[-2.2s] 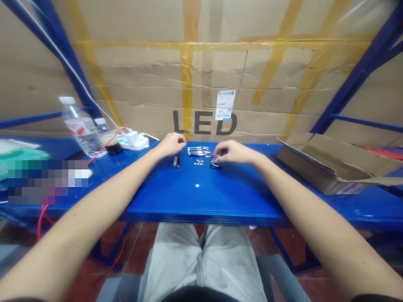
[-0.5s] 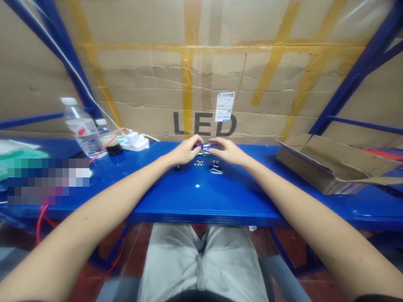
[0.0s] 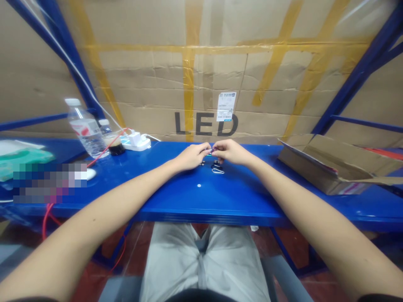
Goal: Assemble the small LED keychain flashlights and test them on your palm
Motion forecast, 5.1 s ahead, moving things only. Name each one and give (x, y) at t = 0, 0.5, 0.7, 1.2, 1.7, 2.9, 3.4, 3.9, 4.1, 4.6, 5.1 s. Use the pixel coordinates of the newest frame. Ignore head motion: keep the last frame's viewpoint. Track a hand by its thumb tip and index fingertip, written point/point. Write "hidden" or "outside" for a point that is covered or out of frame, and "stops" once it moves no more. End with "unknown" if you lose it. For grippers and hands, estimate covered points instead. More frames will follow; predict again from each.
purple flashlight barrel: (207, 149) (206, 154) (204, 155) (202, 153) (203, 156) hidden (170, 160) (171, 161) (170, 163) hidden hidden
left hand: (211, 151)/(211, 154) (211, 149)/(207, 157) (211, 149)/(207, 157) (208, 147)/(211, 152) (202, 156)/(205, 160) (197, 154)/(201, 156) (174, 157)/(173, 157) (175, 154)/(173, 155) (183, 147)/(184, 148) (197, 159)/(202, 162) (201, 158)/(204, 158)
right hand: (210, 155)/(214, 155) (215, 153)/(211, 155) (217, 151)/(211, 155) (216, 148)/(212, 149) (216, 150)/(215, 151) (217, 149)/(214, 150) (216, 150)/(215, 150) (216, 151)/(215, 152) (215, 153)/(213, 154) (215, 152)/(212, 151) (212, 155)/(209, 156)

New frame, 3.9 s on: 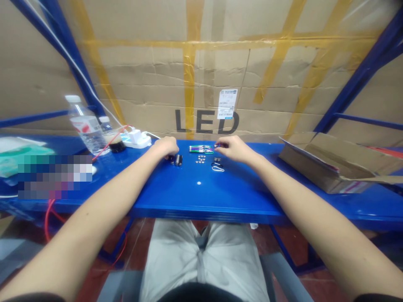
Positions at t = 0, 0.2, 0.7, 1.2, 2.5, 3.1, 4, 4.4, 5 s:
left hand: (175, 152)/(173, 153) (183, 145)/(184, 145) (197, 157)/(202, 159) (201, 156)/(204, 156) (200, 158)/(204, 160) (197, 157)/(201, 159) (208, 146)/(208, 145) stops
right hand: (216, 149)/(215, 150) (215, 150)/(213, 151) (215, 150)/(212, 149) (212, 152)/(209, 154) (208, 158)/(205, 159) (207, 155)/(204, 157) (209, 146)/(207, 144) (211, 147)/(206, 148) (211, 146)/(207, 150)

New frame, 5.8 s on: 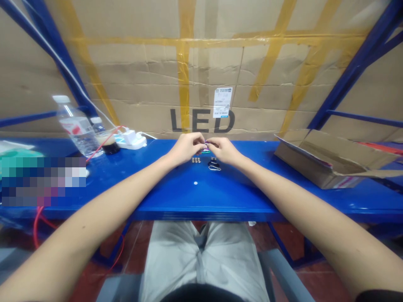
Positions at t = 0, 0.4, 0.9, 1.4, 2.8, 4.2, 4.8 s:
purple flashlight cap with carabiner: (207, 144) (207, 143) (208, 144) (220, 141) (213, 166) stops
left hand: (205, 147)/(204, 147) (204, 147)/(206, 147) (203, 148)/(205, 148) (202, 147)/(207, 146) (205, 156)/(208, 156) (207, 144)/(211, 145) (202, 143)/(204, 146)
right hand: (207, 144)/(206, 151) (208, 145)/(206, 151) (208, 147)/(207, 152) (218, 140)/(220, 148) (218, 169)/(215, 167) (207, 149)/(208, 148) (208, 147)/(214, 151)

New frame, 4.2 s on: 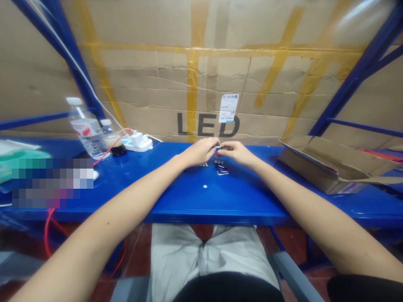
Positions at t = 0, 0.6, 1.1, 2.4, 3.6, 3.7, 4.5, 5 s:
green flashlight barrel: (212, 148) (210, 149) hidden hidden hidden hidden (178, 162) hidden
left hand: (216, 148)/(220, 149) (211, 147)/(213, 150) (203, 152)/(208, 155) (200, 157)/(205, 161) unknown
right hand: (216, 153)/(216, 152) (217, 151)/(223, 155) (220, 150)/(226, 154) (220, 151)/(226, 154) (219, 151)/(225, 155) (220, 151)/(226, 155) (219, 152)/(225, 156) (215, 155)/(220, 158)

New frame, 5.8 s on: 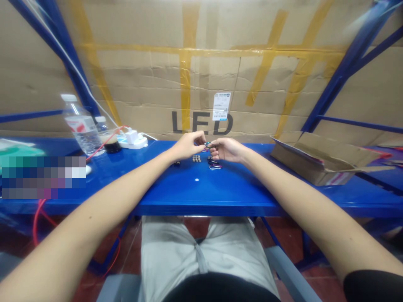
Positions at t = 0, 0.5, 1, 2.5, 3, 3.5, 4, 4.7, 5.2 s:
green flashlight cap with carabiner: (209, 145) (210, 144) (210, 146) (209, 144) (209, 144) (215, 149) (213, 159) stops
left hand: (205, 147)/(204, 145) (205, 148)/(205, 147) (206, 146)/(206, 147) (205, 146)/(206, 144) (205, 144)/(206, 142) (201, 142)/(202, 142) (205, 146)/(206, 147) (206, 154)/(207, 156) (195, 146)/(199, 149)
right hand: (210, 145)/(210, 144) (211, 143)/(214, 142) (210, 146)/(215, 145) (208, 143)/(216, 145) (206, 145)/(215, 147) (214, 149)/(218, 150) (216, 161)/(216, 160) (218, 165)/(217, 163) (219, 165)/(214, 161)

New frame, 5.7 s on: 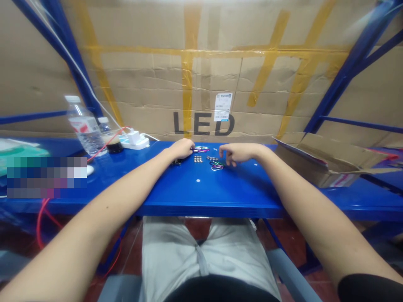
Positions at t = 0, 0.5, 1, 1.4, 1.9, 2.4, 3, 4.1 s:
purple flashlight barrel: (200, 145) (204, 140) (206, 146) (205, 150) (194, 143) (198, 154) (195, 153) (162, 158)
purple flashlight cap with carabiner: (206, 146) (209, 140) (211, 144) (212, 142) stops
right hand: (234, 163)/(223, 160) (208, 147)/(207, 143) (213, 144)/(213, 150) (214, 142)/(210, 147) stops

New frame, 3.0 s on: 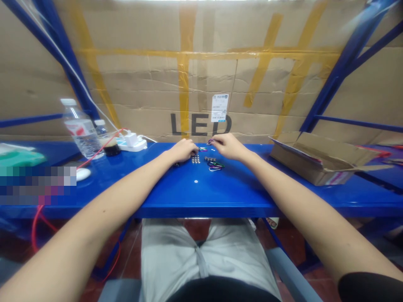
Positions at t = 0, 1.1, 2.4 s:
purple flashlight barrel: (193, 154) (160, 159) hidden
left hand: (193, 152)/(195, 156) (164, 159)/(163, 157) (206, 142)/(202, 140)
right hand: (211, 142)/(208, 147) (211, 143)/(209, 148) (204, 139)/(211, 137)

